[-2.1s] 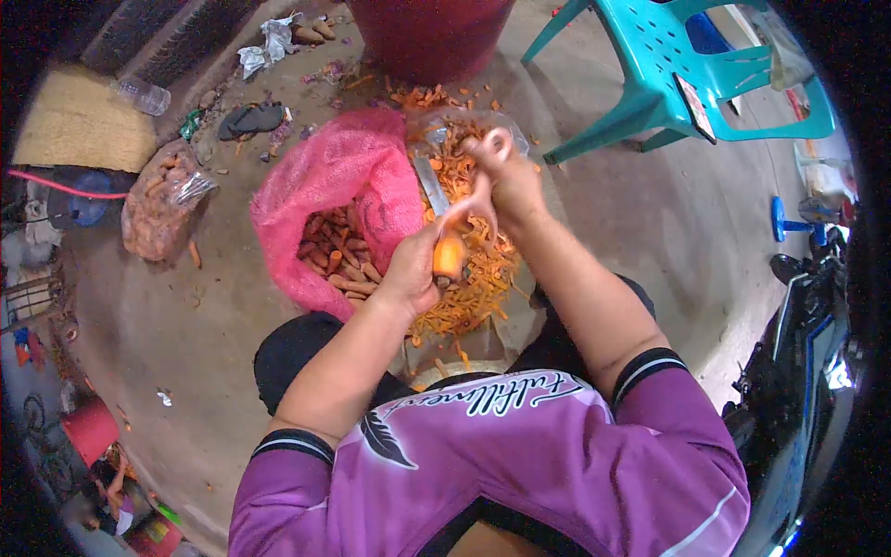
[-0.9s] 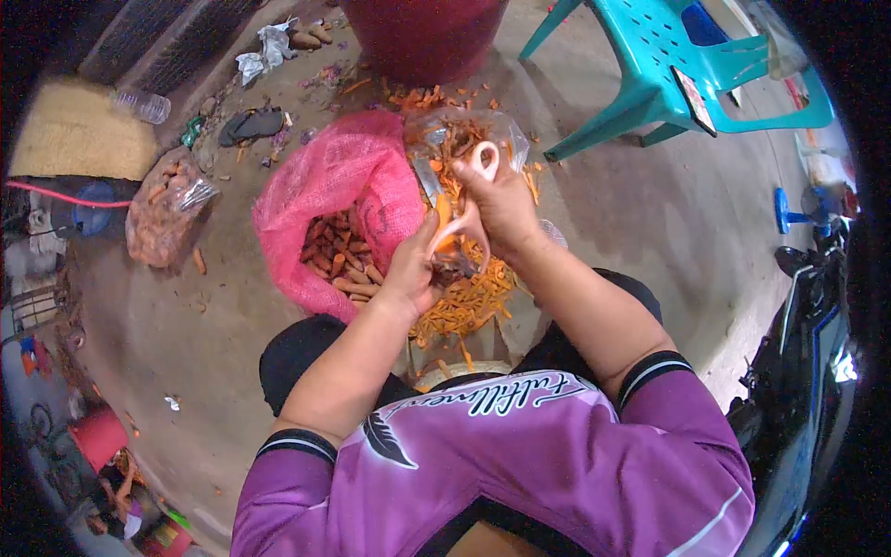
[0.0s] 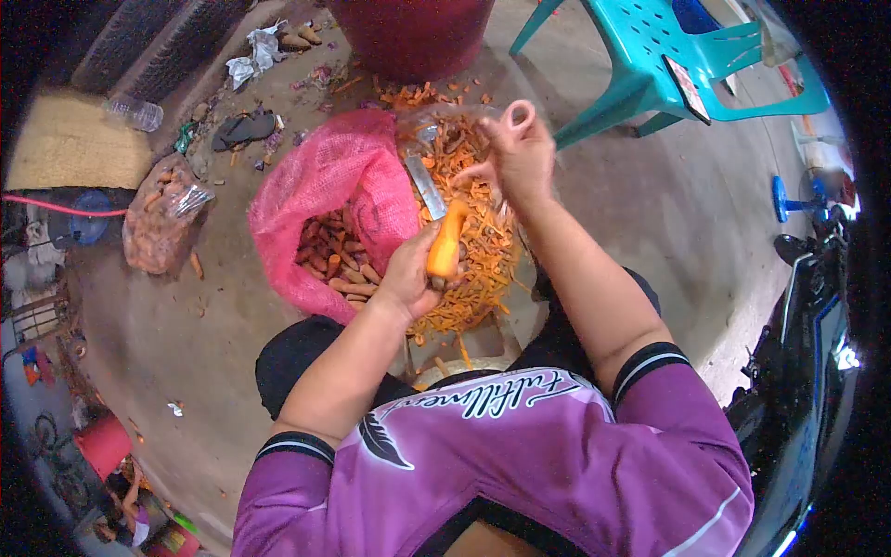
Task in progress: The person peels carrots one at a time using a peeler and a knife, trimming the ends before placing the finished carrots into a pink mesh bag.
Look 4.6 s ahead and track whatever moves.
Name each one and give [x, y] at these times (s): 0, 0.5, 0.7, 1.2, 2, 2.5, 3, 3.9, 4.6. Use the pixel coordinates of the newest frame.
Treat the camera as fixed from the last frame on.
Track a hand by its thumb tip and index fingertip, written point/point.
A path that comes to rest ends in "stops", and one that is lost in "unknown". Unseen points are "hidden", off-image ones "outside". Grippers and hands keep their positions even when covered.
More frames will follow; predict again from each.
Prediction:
pink Y-shaped peeler: [493, 162] [497, 158] [454, 217] [457, 217] [479, 178] [483, 174] [489, 170] [452, 227] [484, 174]
right hand: [489, 118]/[498, 121] [485, 117]/[492, 124] [437, 165]/[447, 167] [440, 163]/[452, 164] [464, 140]/[473, 139] [478, 126]/[485, 128] [478, 125]/[482, 131] [426, 188]/[437, 178] [474, 131]/[480, 134]

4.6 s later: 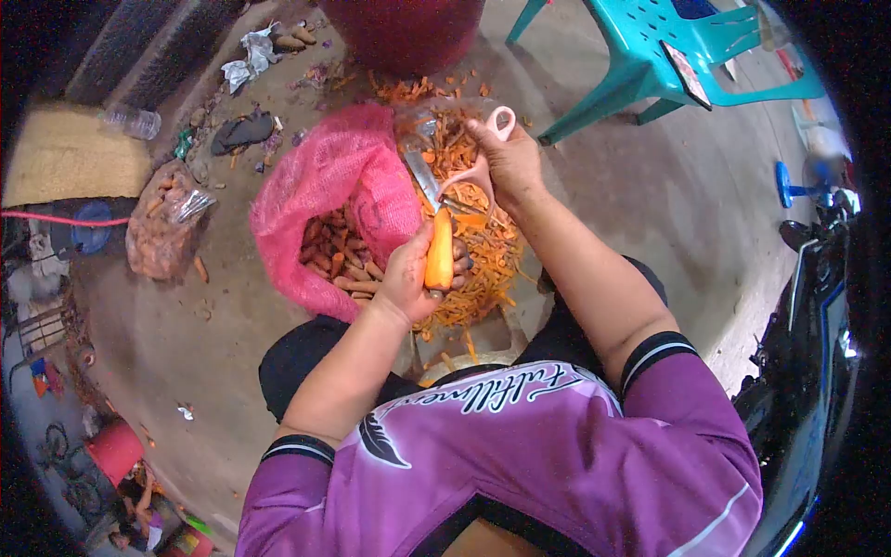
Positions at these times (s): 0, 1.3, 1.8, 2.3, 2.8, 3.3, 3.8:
pink Y-shaped peeler: [482, 167] [476, 177] [478, 179] [484, 162] [446, 170] stops
large black-handled knife: [427, 188] [427, 188] [427, 188] [427, 188] [427, 188] [365, 180] [175, 309]
short carrot: [440, 252] [441, 250] [450, 251] [421, 224] [359, 210] [340, 216] [395, 256]
left hand: [428, 222]/[454, 224] [463, 262]/[457, 247] [452, 258]/[447, 241] [405, 212]/[419, 214] [333, 215]/[342, 214] [350, 237]/[348, 196] [428, 271]/[414, 257]
right hand: [469, 123]/[476, 126] [464, 123]/[470, 131] [455, 137]/[462, 144] [471, 117]/[472, 127] [448, 187]/[462, 181] [455, 219]/[457, 214] [438, 255]/[448, 214]

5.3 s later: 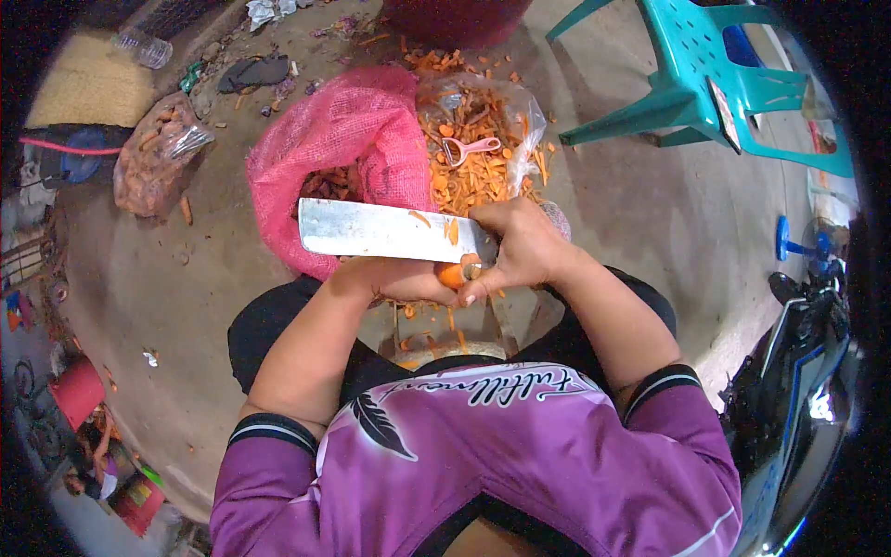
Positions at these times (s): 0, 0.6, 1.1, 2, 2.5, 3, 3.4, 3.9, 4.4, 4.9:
pink Y-shaped peeler: [468, 149] [468, 149] [468, 149] [468, 149] [468, 149] [468, 149] [468, 149] [478, 147] [499, 145] [521, 154]
large black-handled knife: [425, 237] [433, 179] [418, 223] [413, 230] [529, 201] [481, 197] [446, 253] stops
short carrot: [455, 274] [450, 244] [451, 265] hidden hidden hidden hidden hidden hidden hidden
long carrot: hidden hidden hidden hidden hidden hidden hidden hidden [351, 174] [425, 193]
left hand: [469, 301]/[471, 266] [475, 276]/[471, 241] [464, 301]/[472, 271] [453, 255]/[442, 235] unknown
right hand: [470, 304]/[482, 236] [461, 277]/[484, 205] [462, 292]/[481, 239] [439, 251]/[465, 242] [497, 182]/[505, 216] [484, 205]/[495, 217] [467, 162]/[479, 168] [469, 149]/[484, 162] [484, 129]/[484, 149] [504, 134]/[495, 155]

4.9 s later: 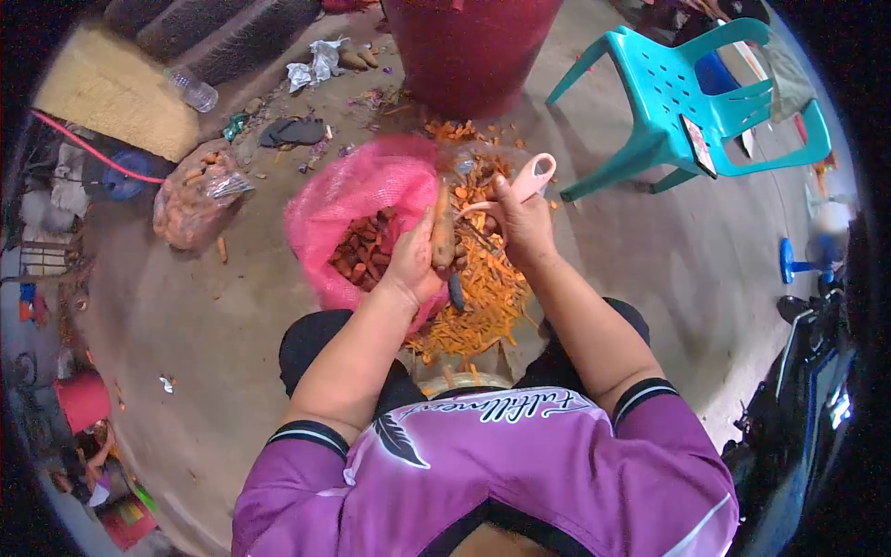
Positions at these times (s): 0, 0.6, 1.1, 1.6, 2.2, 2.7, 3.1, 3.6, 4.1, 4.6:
pink Y-shaped peeler: [510, 194] [473, 199] [484, 203] [491, 199] [489, 204] [498, 200] [533, 176] [526, 179] [486, 211] [490, 204]
long carrot: [443, 227] [451, 237] [456, 226] [463, 227] [462, 230] [466, 230] [474, 244] [475, 248] [464, 238] [465, 255]
left hand: [429, 209]/[458, 219] [440, 202]/[469, 208] [444, 204]/[471, 217] [453, 211]/[474, 219] [450, 211]/[472, 219] [457, 209]/[480, 223] [464, 221]/[485, 233] [465, 223]/[483, 239] [459, 223]/[478, 230] [460, 221]/[480, 232]
right hand: [496, 179]/[492, 197] [456, 187]/[462, 200] [469, 188]/[476, 198] [476, 183]/[481, 197] [470, 194]/[479, 207] [483, 184]/[490, 197] [519, 159]/[520, 175] [510, 164]/[513, 179] [475, 194]/[483, 208] [477, 190]/[485, 201]

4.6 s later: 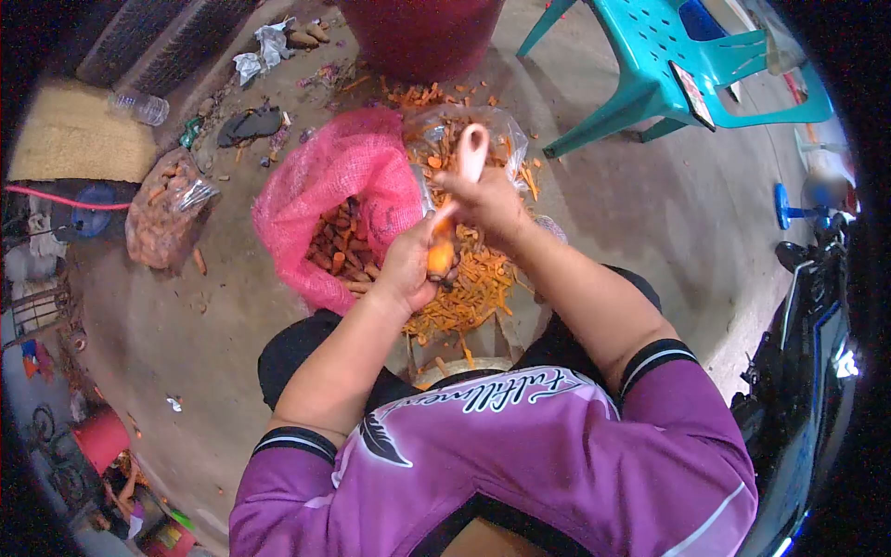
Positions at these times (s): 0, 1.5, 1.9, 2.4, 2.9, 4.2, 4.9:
pink Y-shaped peeler: [462, 185] [506, 148] [502, 152] [506, 149] [502, 156] [487, 175] [497, 165]
long carrot: [440, 249] [445, 245] [444, 239] [447, 245] [446, 246] [452, 235] [426, 215]
left hand: [428, 211]/[455, 220] [432, 216]/[460, 223] [430, 216]/[455, 223] [435, 220]/[457, 232] [431, 219]/[458, 234] [467, 247]/[461, 220] [429, 212]/[423, 196]
right hand: [445, 172]/[457, 182] [486, 132]/[490, 148] [481, 134]/[488, 151] [484, 135]/[490, 155] [481, 135]/[490, 154] [475, 143]/[483, 158] [473, 152]/[484, 168]

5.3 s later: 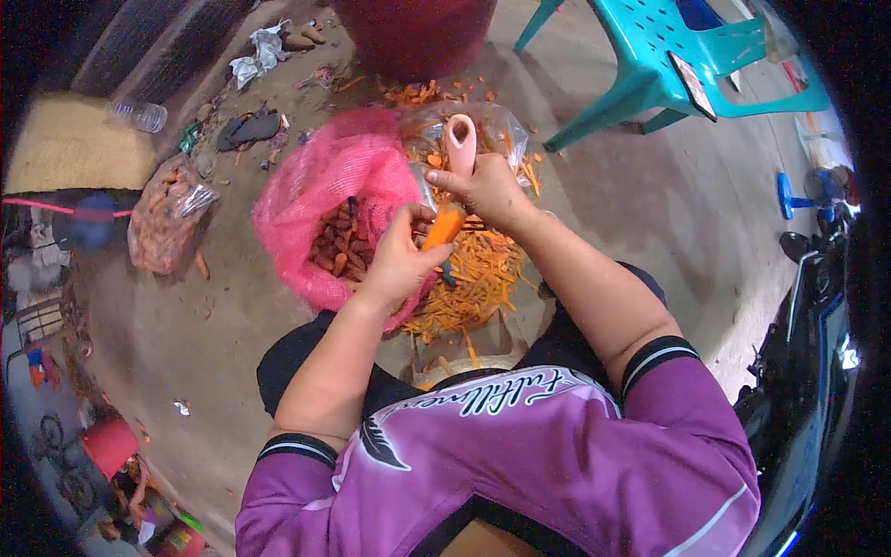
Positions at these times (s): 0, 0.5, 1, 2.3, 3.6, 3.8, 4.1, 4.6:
pink Y-shaped peeler: [461, 170] [495, 159] [452, 172] stops
large black-handled knife: [426, 196] [426, 196] [413, 207] [404, 182] [400, 194] [397, 196] [412, 221] [476, 208]
long carrot: [443, 230] [399, 227] [333, 238] [433, 245] [426, 236] [425, 238] [427, 256] [385, 202]
left hand: [445, 244]/[433, 217] [413, 234]/[403, 215] [349, 241]/[340, 221] [444, 252]/[441, 234] [429, 248]/[412, 242] [432, 255]/[416, 246] [450, 279]/[438, 262] [399, 187]/[396, 190]
right hand: [437, 173]/[460, 185] [468, 147]/[477, 159] [431, 231]/[438, 224] [441, 271]/[454, 216] [428, 247]/[472, 232] [428, 249]/[462, 232] [433, 251]/[461, 246] [466, 206]/[480, 240]

